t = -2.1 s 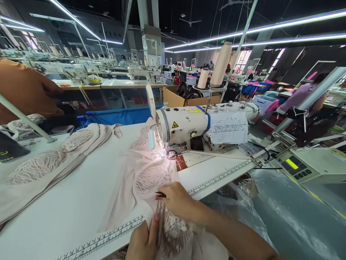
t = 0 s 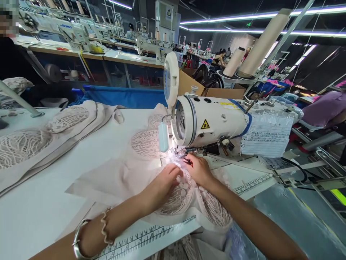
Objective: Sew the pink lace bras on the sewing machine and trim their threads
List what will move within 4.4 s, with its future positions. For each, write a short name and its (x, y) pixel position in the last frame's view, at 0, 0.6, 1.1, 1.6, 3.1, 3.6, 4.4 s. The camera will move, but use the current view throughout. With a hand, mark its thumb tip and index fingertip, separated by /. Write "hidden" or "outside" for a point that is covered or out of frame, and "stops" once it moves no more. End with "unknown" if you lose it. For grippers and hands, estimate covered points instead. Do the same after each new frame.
pink lace bra: (190, 194) (189, 196) (189, 199) (189, 199) (184, 188) (183, 188) (179, 181)
black thread snips: (188, 161) (186, 167) (182, 174) (181, 174) (183, 167) (197, 183) (190, 171)
left hand: (175, 178)/(183, 179) (180, 180)/(179, 167) (183, 183)/(182, 167) (183, 182)/(180, 162) (177, 177)/(175, 173) (177, 179)/(177, 178) (178, 181)/(177, 173)
right hand: (185, 161)/(184, 163) (185, 166)/(184, 167) (184, 167)/(178, 164) (185, 168)/(177, 161) (188, 164)/(182, 167) (194, 177)/(194, 179) (192, 170)/(179, 162)

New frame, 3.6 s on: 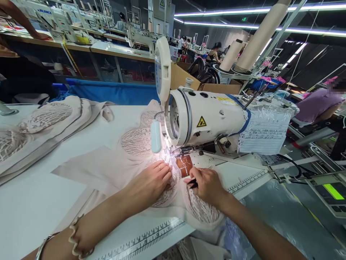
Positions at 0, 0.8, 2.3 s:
pink lace bra: (178, 189) (174, 181) (177, 177)
black thread snips: (193, 183) (186, 171) (191, 172)
left hand: (172, 180)/(173, 179) (174, 182)/(172, 173) (172, 175)/(174, 169)
right hand: (190, 177)/(190, 179) (188, 169)/(175, 161) (196, 170)/(178, 165)

